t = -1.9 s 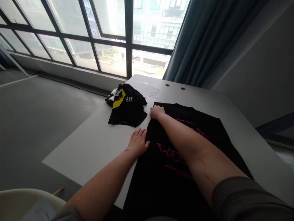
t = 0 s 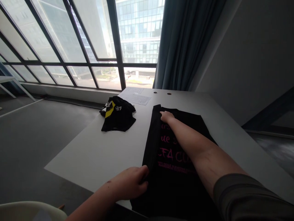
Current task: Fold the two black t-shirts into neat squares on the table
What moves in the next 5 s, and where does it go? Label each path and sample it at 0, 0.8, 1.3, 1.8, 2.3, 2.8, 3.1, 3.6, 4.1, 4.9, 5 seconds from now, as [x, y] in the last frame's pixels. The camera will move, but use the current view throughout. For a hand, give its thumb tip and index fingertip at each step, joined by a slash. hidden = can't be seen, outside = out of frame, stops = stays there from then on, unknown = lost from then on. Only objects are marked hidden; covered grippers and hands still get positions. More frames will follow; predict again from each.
black t-shirt with pink lettering: [177, 155] [178, 155] [176, 152] [176, 150] [175, 150] [175, 149] [177, 149] [178, 150] [181, 152] stops
left hand: [145, 185]/[145, 181] [153, 167]/[154, 153] [153, 159]/[153, 146] [153, 144]/[154, 134] [156, 139]/[156, 131] [157, 140]/[159, 134] [156, 139]/[157, 132] [154, 131]/[154, 124] [160, 154]/[159, 144] [160, 166]/[160, 154] [162, 161]/[160, 152]
right hand: [162, 118]/[160, 112] [162, 119]/[163, 116] [161, 117]/[162, 113] [161, 114]/[161, 111] [151, 111]/[154, 107] [152, 109]/[153, 107] [160, 119]/[158, 116] [225, 158]/[217, 150] [239, 177]/[231, 169] [236, 179]/[228, 169] [237, 180]/[228, 168]

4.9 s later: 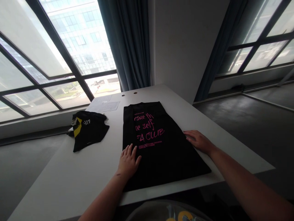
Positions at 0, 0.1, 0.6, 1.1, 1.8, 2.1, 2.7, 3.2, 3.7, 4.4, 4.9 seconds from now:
left hand: [138, 156]/[136, 147] [138, 151]/[135, 145] [162, 146]/[161, 138] [134, 168]/[135, 153] [178, 168]/[180, 163] [184, 163]/[190, 157] [180, 158]/[185, 149] [181, 156]/[181, 150] [179, 158]/[185, 154] [181, 161]/[186, 155] [181, 160]/[186, 153]
right hand: [187, 138]/[182, 134] [187, 138]/[182, 133] [187, 138]/[181, 135] [185, 138]/[180, 137] [180, 139]/[174, 136] [179, 139]/[173, 137] [175, 133]/[171, 133] [168, 120]/[165, 120] [165, 112]/[163, 112] [160, 109]/[160, 111] unknown

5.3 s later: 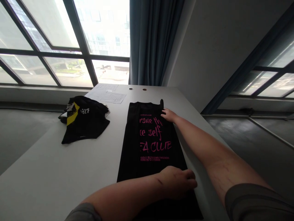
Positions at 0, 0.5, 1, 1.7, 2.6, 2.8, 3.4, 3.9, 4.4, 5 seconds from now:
black t-shirt with pink lettering: [153, 149] [148, 149] [147, 149] [147, 149] stops
left hand: [189, 192]/[193, 187] [166, 199]/[170, 196] [156, 204]/[160, 202] [155, 187]/[156, 180] [154, 175]/[155, 156] [154, 172]/[152, 152] [152, 169]/[151, 154] [152, 170]/[153, 154] [155, 179]/[159, 164] [145, 160]/[149, 155]
right hand: [161, 115]/[160, 111] [152, 115]/[152, 112] [146, 117]/[147, 114] [144, 118]/[145, 114] [148, 110]/[151, 105] [152, 109]/[154, 107] [154, 106]/[157, 104] [152, 106]/[155, 104] [148, 114]/[149, 110] [154, 152]/[153, 140]

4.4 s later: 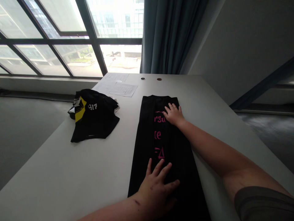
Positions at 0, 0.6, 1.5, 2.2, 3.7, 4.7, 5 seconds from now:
black t-shirt with pink lettering: [164, 152] [164, 156] [164, 165] [167, 170] [168, 175] stops
left hand: [175, 202]/[181, 182] [163, 177]/[167, 171] outside/[146, 210] outside/[141, 214] outside outside/[132, 218] outside/[137, 218]
right hand: [163, 112]/[165, 106] [171, 162]/[171, 146] outside outside outside outside outside/[198, 219]

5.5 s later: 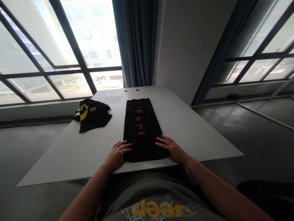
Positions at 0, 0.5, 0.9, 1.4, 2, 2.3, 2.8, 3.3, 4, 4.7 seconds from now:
black t-shirt with pink lettering: [142, 128] [143, 129] [142, 129] [143, 134] [143, 132] [142, 127] stops
left hand: [121, 158]/[132, 151] [122, 161]/[133, 157] [120, 162]/[132, 154] [120, 162]/[132, 156] [126, 140]/[129, 139] [129, 131]/[129, 130] [127, 131]/[125, 127] [137, 137]/[138, 130] [132, 134]/[133, 128] [130, 126]/[131, 121]
right hand: [168, 153]/[155, 144] [165, 157]/[159, 155] [164, 158]/[156, 155] [163, 158]/[158, 156] [158, 134]/[156, 133] [156, 127]/[156, 127] [158, 128]/[158, 127] [144, 136]/[143, 130] [151, 132]/[150, 126] [154, 127]/[152, 122]

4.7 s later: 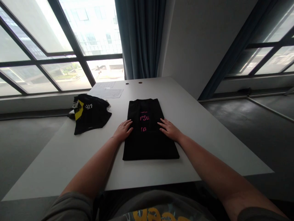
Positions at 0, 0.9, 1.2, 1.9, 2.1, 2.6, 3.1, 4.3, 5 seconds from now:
black t-shirt with pink lettering: [147, 129] [148, 136] [148, 137] [148, 129] [148, 128] [149, 134] [148, 135] [149, 138] [148, 134]
left hand: [132, 128]/[133, 122] [133, 105]/[133, 102] [133, 105]/[134, 102] [129, 104]/[130, 99] [130, 108]/[131, 104] [129, 125]/[133, 124] [127, 127]/[131, 127] [129, 113]/[130, 113] [128, 112]/[128, 111]
right hand: [160, 129]/[157, 123] [155, 105]/[155, 102] [156, 104]/[155, 101] [161, 104]/[159, 102] [161, 110]/[159, 108] [164, 123]/[161, 118] [163, 125]/[161, 125] [159, 115]/[158, 110] [160, 110]/[158, 108]

